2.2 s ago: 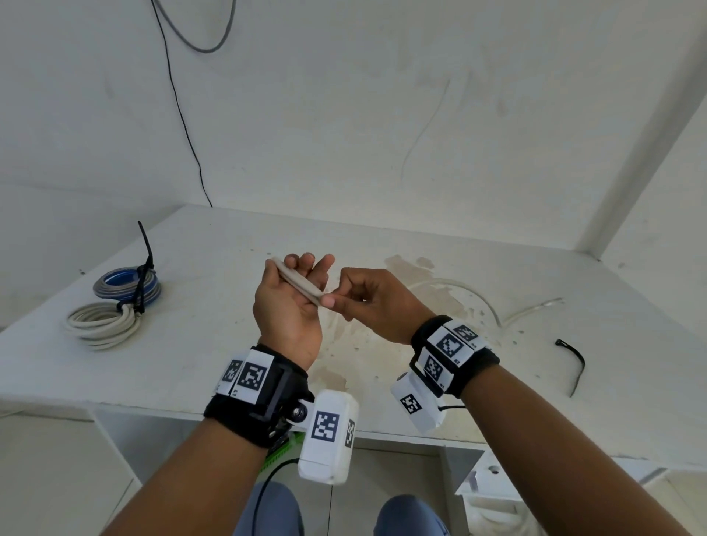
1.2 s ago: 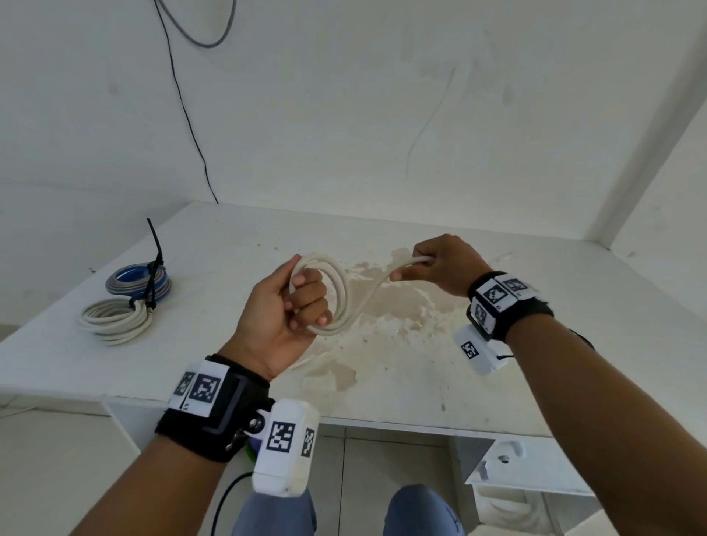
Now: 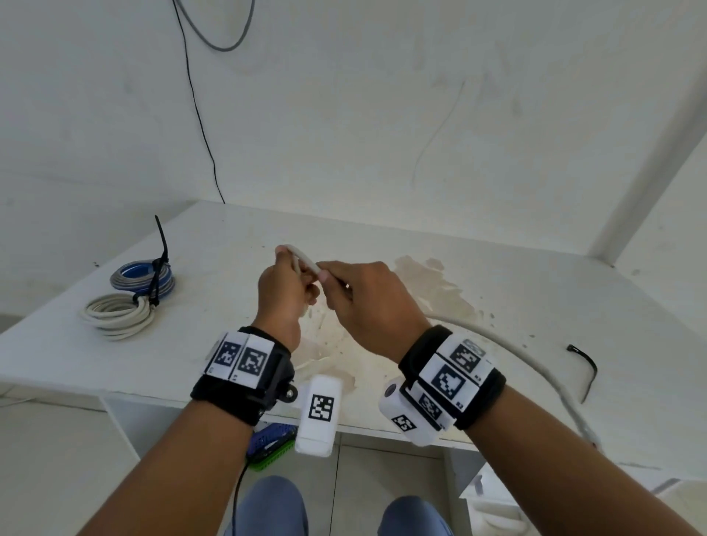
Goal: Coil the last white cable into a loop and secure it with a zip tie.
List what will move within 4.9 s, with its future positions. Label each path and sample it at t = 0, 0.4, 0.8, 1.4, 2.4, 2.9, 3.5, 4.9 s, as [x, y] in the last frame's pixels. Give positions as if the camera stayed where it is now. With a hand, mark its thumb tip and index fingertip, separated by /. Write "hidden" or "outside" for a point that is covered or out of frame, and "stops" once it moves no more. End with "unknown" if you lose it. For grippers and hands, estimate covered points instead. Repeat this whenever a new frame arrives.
white cable: [306, 265] [296, 277] [304, 272] [317, 281] [346, 289] [333, 283] [327, 306] [369, 308]
left hand: [280, 246]/[310, 270] [244, 233]/[294, 256] [282, 229]/[301, 254] [300, 233]/[294, 268] [335, 276]/[325, 326] [296, 252]/[326, 300] [360, 279]/[356, 323] [339, 247]/[366, 316]
right hand: [324, 272]/[319, 291] [326, 295]/[329, 322] [325, 303]/[334, 336] [368, 298]/[420, 301] [361, 272]/[346, 284] [344, 270]/[333, 276] [329, 311]/[355, 318] [392, 250]/[395, 298]

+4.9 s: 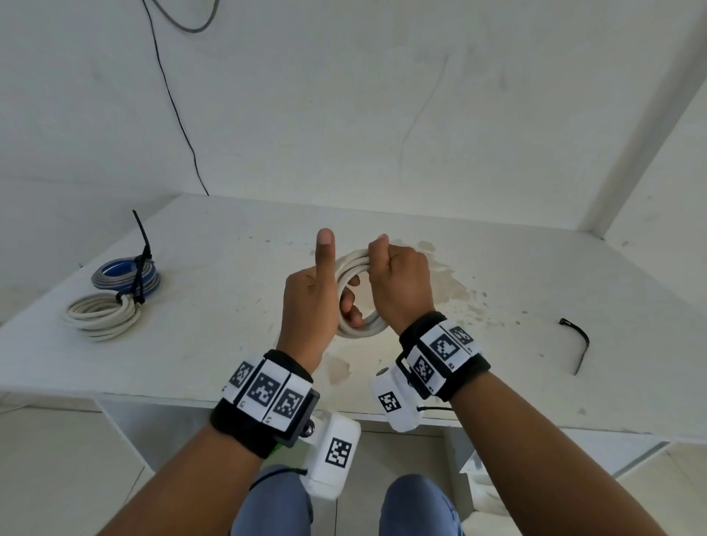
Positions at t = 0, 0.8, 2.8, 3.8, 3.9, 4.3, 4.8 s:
white cable: [358, 293] [351, 325] [317, 296] [351, 300] [351, 303] [354, 309] [351, 310]
black zip tie: [587, 341] [587, 341] [560, 320] [366, 274] [367, 277] [363, 282] [358, 283]
left hand: [323, 232]/[356, 301] [343, 244]/[351, 301] [295, 253]/[297, 268] [333, 252]/[352, 259] [338, 252]/[355, 264] [341, 252]/[357, 266] [342, 256]/[355, 272]
right hand: [379, 232]/[385, 281] [346, 249]/[353, 306] [545, 321]/[540, 318] [375, 269]/[366, 272] [377, 261]/[361, 272] [365, 264]/[368, 288] [362, 267]/[385, 294]

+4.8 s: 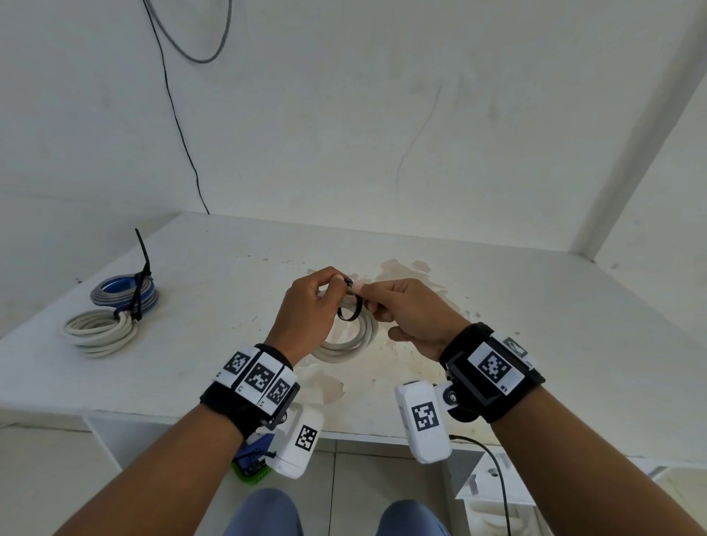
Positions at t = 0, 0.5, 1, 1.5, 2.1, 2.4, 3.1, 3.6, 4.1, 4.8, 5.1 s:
white cable: [345, 329] [342, 323] [343, 325] [345, 332] [361, 341] [359, 340] [353, 349] [362, 352] [352, 346] [338, 340] [348, 325]
black zip tie: [350, 304] [355, 302] [355, 305] [354, 317] [370, 306] [366, 309] [357, 299] [356, 298] [349, 299] [328, 289] [350, 280]
left hand: [337, 276]/[350, 292] [338, 276]/[346, 295] [338, 277]/[342, 300] [342, 284]/[336, 316] [362, 286]/[343, 321] [354, 273]/[342, 317] [348, 275]/[365, 313] [352, 278]/[351, 328] [338, 275]/[345, 324] [311, 279]/[337, 302] [323, 285]/[346, 301]
right hand: [356, 287]/[378, 314] [357, 284]/[366, 302] [355, 281]/[360, 305] [350, 282]/[376, 313] [370, 267]/[369, 277] [360, 275]/[353, 300] [359, 274]/[363, 283] [355, 270]/[358, 280] [351, 274]/[355, 284] [352, 298]/[348, 293] [363, 292]/[356, 312]

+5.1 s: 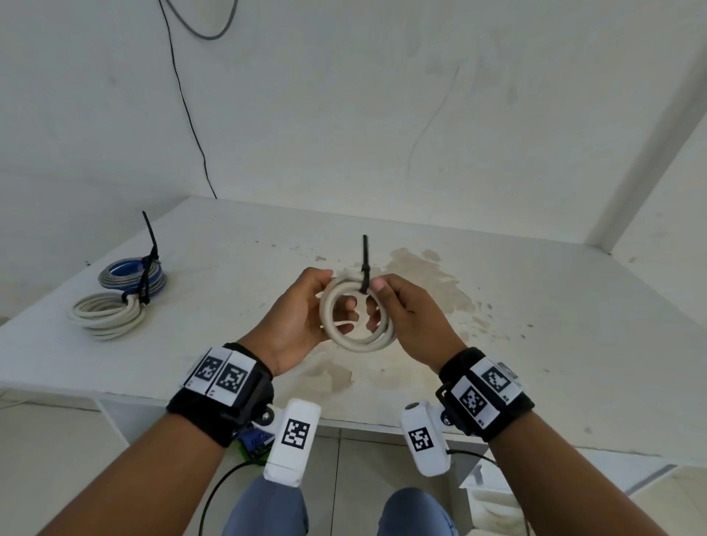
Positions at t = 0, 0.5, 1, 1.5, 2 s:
white cable: [359, 314] [323, 302] [214, 305] [196, 302] [195, 299]
black zip tie: [366, 266] [338, 265] [235, 285] [225, 291] [225, 287]
left hand: [334, 272]/[357, 289] [336, 321]/[329, 313] [213, 318]/[214, 297] [170, 300]/[174, 298] [188, 309]/[194, 283]
right hand: [375, 280]/[367, 300] [380, 321]/[371, 303] [432, 418]/[427, 380] [429, 413]/[427, 410] [416, 406]/[407, 407]

